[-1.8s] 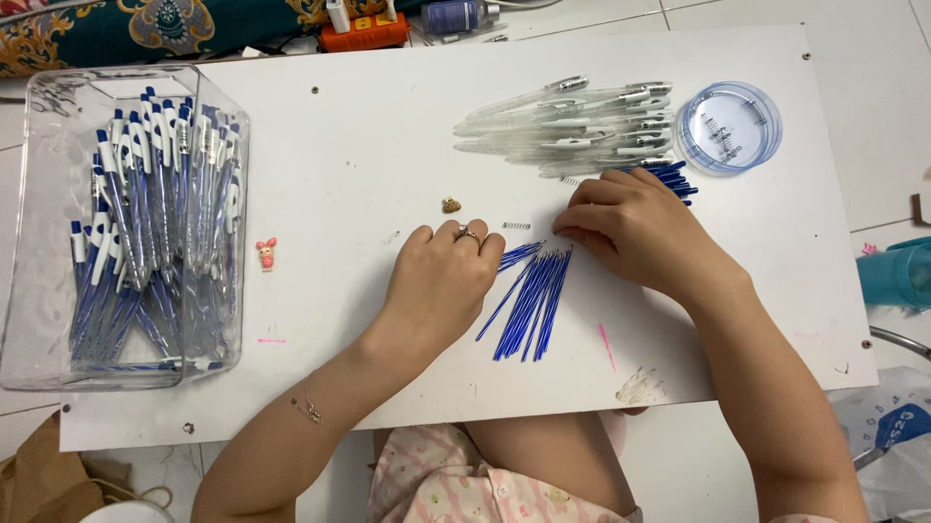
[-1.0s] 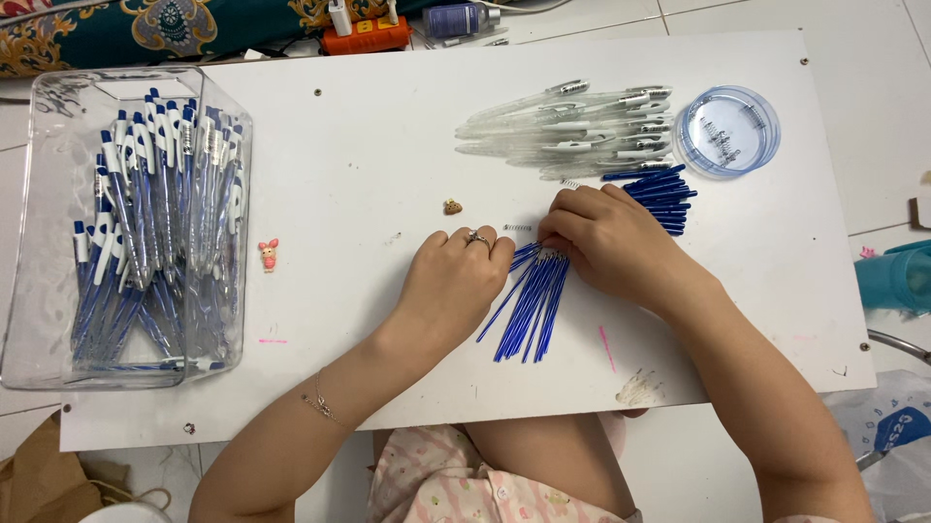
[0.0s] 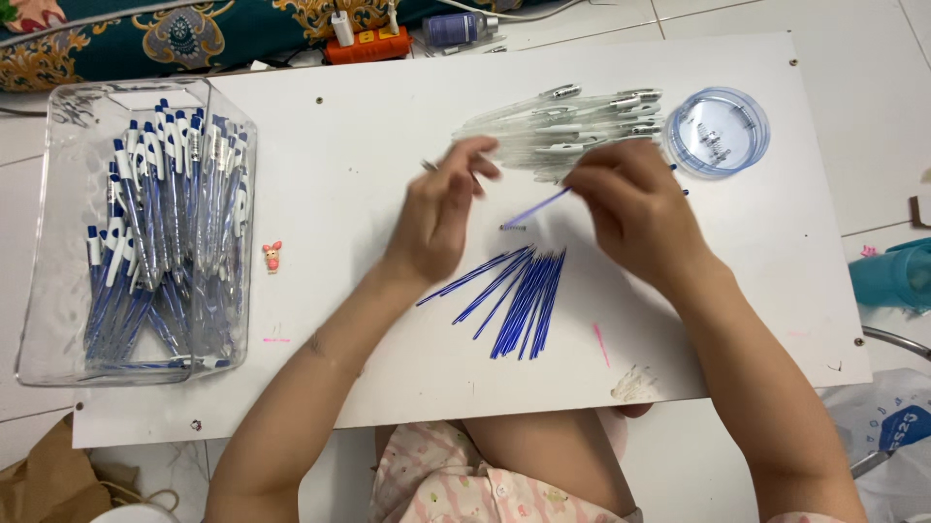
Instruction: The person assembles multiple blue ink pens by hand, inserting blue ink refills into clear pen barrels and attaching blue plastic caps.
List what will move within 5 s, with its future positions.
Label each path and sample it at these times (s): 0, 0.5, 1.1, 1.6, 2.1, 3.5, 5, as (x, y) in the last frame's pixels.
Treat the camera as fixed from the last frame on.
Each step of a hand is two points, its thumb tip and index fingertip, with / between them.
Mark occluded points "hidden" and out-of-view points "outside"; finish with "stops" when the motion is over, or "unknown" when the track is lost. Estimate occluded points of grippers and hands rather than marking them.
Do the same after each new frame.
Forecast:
blue ink refill: (535, 208) (652, 140) (661, 146) (681, 132) (560, 113) (515, 164) (506, 163)
clear pen barrel: hidden hidden (551, 155) (552, 162) (532, 142) (526, 160) (521, 162)
left hand: (466, 177)/(499, 146) (502, 170)/(500, 170) (479, 159)/(499, 152) (486, 171)/(508, 174) (486, 181)/(504, 172) (483, 177)/(502, 167) (479, 165)/(488, 167)
right hand: (575, 178)/(561, 181) (624, 144)/(621, 149) (615, 151)/(613, 146) (629, 144)/(623, 141) (636, 220)/(630, 216) (630, 199)/(623, 188) (517, 230)/(510, 223)

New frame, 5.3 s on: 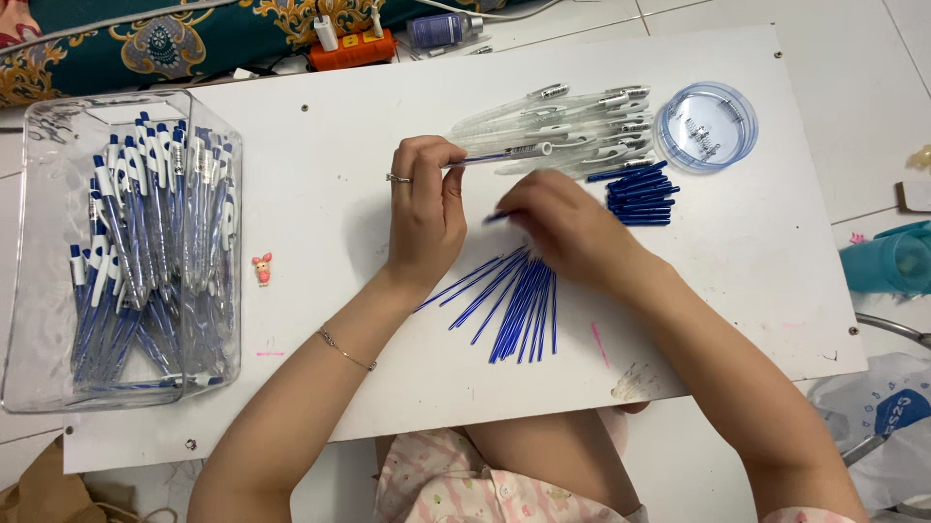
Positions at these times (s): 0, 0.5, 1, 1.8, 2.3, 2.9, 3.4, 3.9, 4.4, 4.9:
blue ink refill: (486, 158) (486, 154) (500, 164) (504, 170) (508, 180) (501, 188) (499, 191) (504, 189) (505, 192) (508, 199)
clear pen barrel: (499, 155) (498, 150) (512, 161) (521, 170) (523, 180) (518, 189) (515, 194) (518, 187) (520, 192) (522, 199)
blue plastic pen cap: (502, 215) (599, 161) (595, 150) (589, 162) (574, 178) (579, 191) (571, 196) hidden hidden hidden
left hand: (452, 161)/(463, 162) (456, 163)/(469, 158) (467, 170)/(483, 165) (471, 174)/(490, 169) (472, 181)/(495, 173) (467, 179)/(488, 179) (477, 182)/(487, 184) (479, 181)/(490, 183) (467, 185)/(495, 177) (475, 192)/(501, 188)
right hand: (508, 212)/(500, 213) (628, 150)/(615, 130) (639, 142)/(624, 134) (617, 141)/(609, 157) (579, 159)/(579, 178) (553, 193)/(566, 183) (559, 201)/(565, 197) (566, 170)/(567, 198) (563, 186)/(572, 195) (573, 191)/(578, 224)

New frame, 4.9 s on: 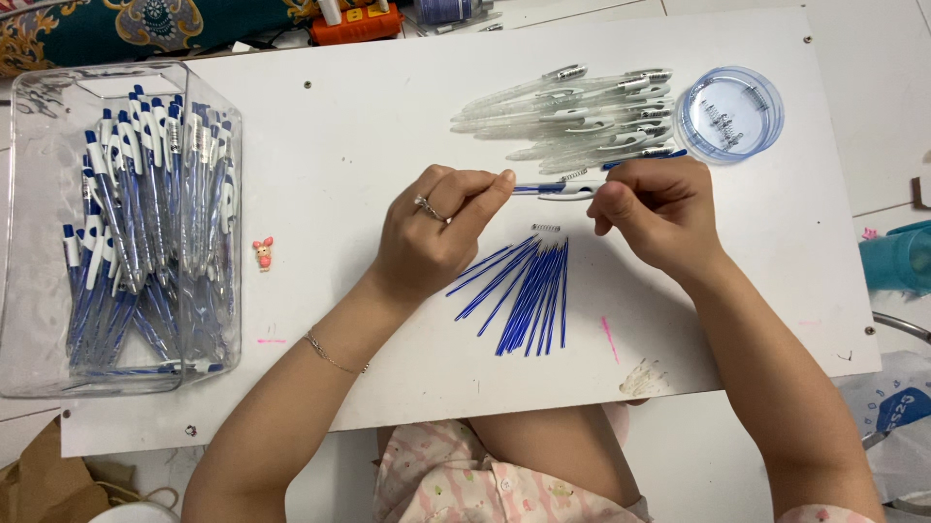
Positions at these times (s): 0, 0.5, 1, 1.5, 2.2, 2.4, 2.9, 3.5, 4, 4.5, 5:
blue ink refill: (524, 189) (519, 177) (511, 173) hidden hidden hidden hidden hidden hidden hidden hidden
clear pen barrel: (538, 189) (535, 175) (526, 172) (135, 140) hidden hidden hidden hidden hidden hidden hidden
blue ink refill: hidden hidden (463, 275) (463, 275) (491, 257) (507, 259) (519, 247) (521, 243) (749, 85) (810, 59) (803, 51)
left hand: (489, 181)/(518, 177) (486, 172)/(508, 169) (479, 170)/(502, 158) (145, 213)/(70, 157) (473, 273)/(470, 261) (483, 269)/(477, 268) (507, 256)/(497, 255) (545, 249)/(525, 205) (528, 181)/(542, 152) (503, 169)/(523, 167) (500, 176)/(522, 173)
right hand: (592, 181)/(594, 216) (610, 153)/(600, 197) (598, 158)/(585, 179) (551, 220)/(545, 214) (555, 227)/(549, 224) (551, 230)/(545, 228) (549, 218)/(555, 220) (557, 204)/(555, 214) (682, 117)/(684, 128) (719, 93)/(720, 104) (718, 91)/(715, 96)

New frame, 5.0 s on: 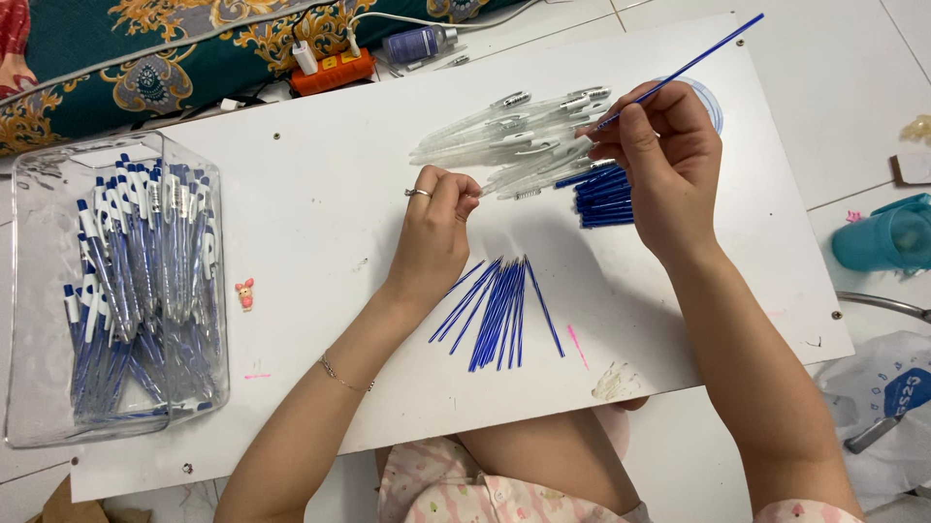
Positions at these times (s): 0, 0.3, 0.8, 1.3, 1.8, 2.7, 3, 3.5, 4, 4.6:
blue ink refill: (681, 70) (674, 85) (686, 95) (687, 107) (481, 158) (451, 153) (460, 156) (477, 174) (480, 179) (476, 183)
clear pen barrel: (537, 169) (537, 174) (538, 176) (537, 175) (498, 142) (467, 137) (475, 144) (496, 171) (496, 179) (500, 182)
blue plastic pen cap: hidden hidden hidden hidden hidden (581, 238) (560, 208) (565, 159) (556, 177) (576, 174)
left hand: (456, 201)/(475, 196) (459, 212)/(480, 204) (462, 210)/(480, 206) (460, 214)/(480, 206) (452, 191)/(463, 198) (432, 186)/(441, 178) (432, 186)/(442, 178) (423, 206)/(446, 182) (414, 204)/(440, 182) (393, 209)/(434, 186)
right hand: (628, 107)/(627, 112) (621, 118)/(618, 124) (635, 126)/(634, 122) (626, 135)/(626, 127) (601, 209)/(598, 207) (582, 244)/(575, 246) (553, 214)/(551, 206) (588, 150)/(586, 155) (582, 161)/(569, 171) (580, 167)/(598, 174)

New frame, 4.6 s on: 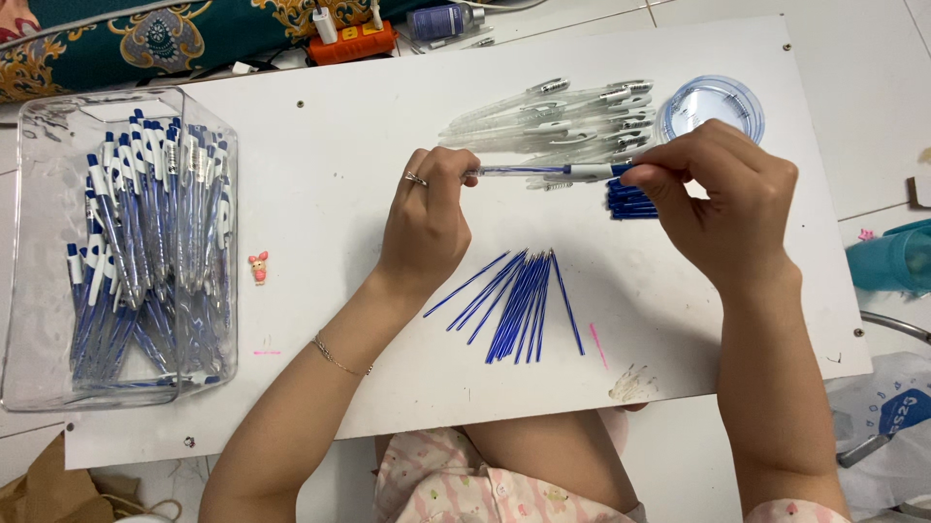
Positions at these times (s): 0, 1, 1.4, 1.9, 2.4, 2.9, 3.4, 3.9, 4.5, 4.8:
blue ink refill: (524, 170) (137, 97) hidden hidden hidden hidden hidden hidden hidden hidden
clear pen barrel: (543, 171) (139, 78) hidden hidden hidden hidden hidden hidden hidden hidden
blue plastic pen cap: (623, 170) (140, 15) hidden hidden hidden hidden hidden hidden hidden hidden
blue ink refill: (467, 283) (467, 283) (467, 283) (467, 283) (495, 258) (500, 253) (502, 244) (485, 271) (743, 78) (757, 82)
clear pen barrel: hidden hidden hidden hidden hidden hidden hidden (534, 142) (547, 144) (562, 153)
small metal spring: (557, 186) (557, 186) (556, 183) (558, 192) (531, 235) (525, 239) hidden hidden hidden hidden
left hand: (425, 191)/(473, 171) (117, 166)/(116, 148) (164, 254)/(86, 194) (461, 241)/(451, 236) (474, 267)/(478, 265) (483, 260)/(487, 258) (493, 245)/(497, 241) (476, 157)/(481, 143) (466, 163)/(467, 169) (484, 179)/(479, 182)
right hand: (629, 163)/(646, 171) (571, 196)/(568, 197) (570, 189)/(566, 195) (572, 197)/(571, 189) (543, 229)/(541, 229) (533, 227)/(534, 229) (526, 234)/(523, 237) (521, 229)/(522, 231) (655, 127)/(653, 128) (662, 119)/(661, 110)

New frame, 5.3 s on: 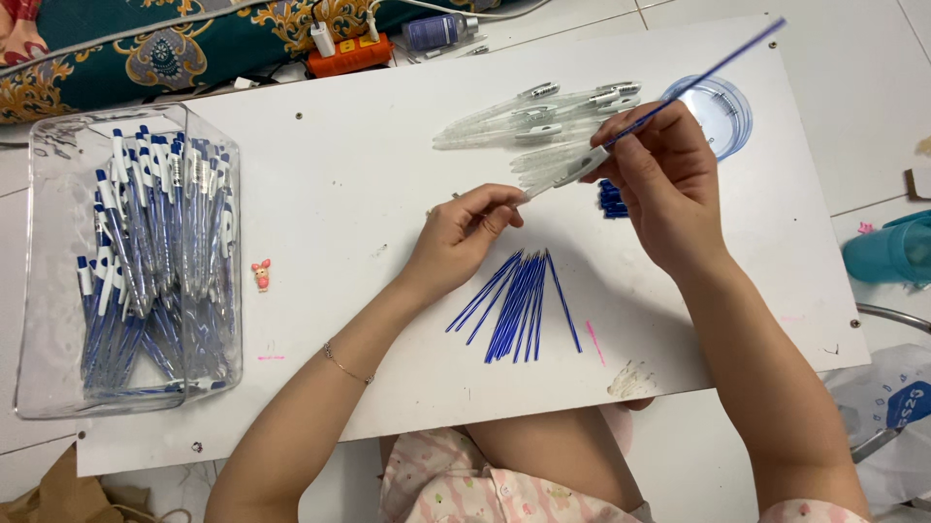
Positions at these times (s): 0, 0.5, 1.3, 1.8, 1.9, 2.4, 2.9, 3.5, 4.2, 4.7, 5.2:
blue ink refill: (695, 81) (517, 183) (521, 180) (525, 181) (524, 181) (509, 179) (502, 167) (511, 178) (494, 188) (89, 135) hidden
clear pen barrel: (563, 174) (521, 173) (531, 169) (534, 173) (533, 172) (520, 171) (518, 158) (531, 177) (517, 189) (87, 114) hidden
blue plastic pen cap: hidden hidden (624, 224) (624, 230) (612, 240) (585, 210) (627, 142) (615, 158) (572, 188) (82, 48) hidden
left hand: (507, 209)/(526, 204) (494, 203)/(513, 207) (495, 202)/(515, 207) (496, 204)/(516, 208) (496, 204)/(516, 208) (490, 203)/(503, 198) (480, 191)/(491, 177) (476, 187)/(491, 179) (421, 188)/(466, 181) (135, 226)/(70, 189) (153, 246)/(104, 231)
right hand: (629, 136)/(624, 127) (631, 191)/(611, 177) (636, 205)/(617, 193) (644, 233)/(635, 236) (633, 248)/(616, 244) (612, 226)/(606, 215) (675, 129)/(675, 135) (673, 127)/(651, 156) (615, 165)/(569, 180) (693, 134)/(696, 102) (682, 134)/(687, 107)

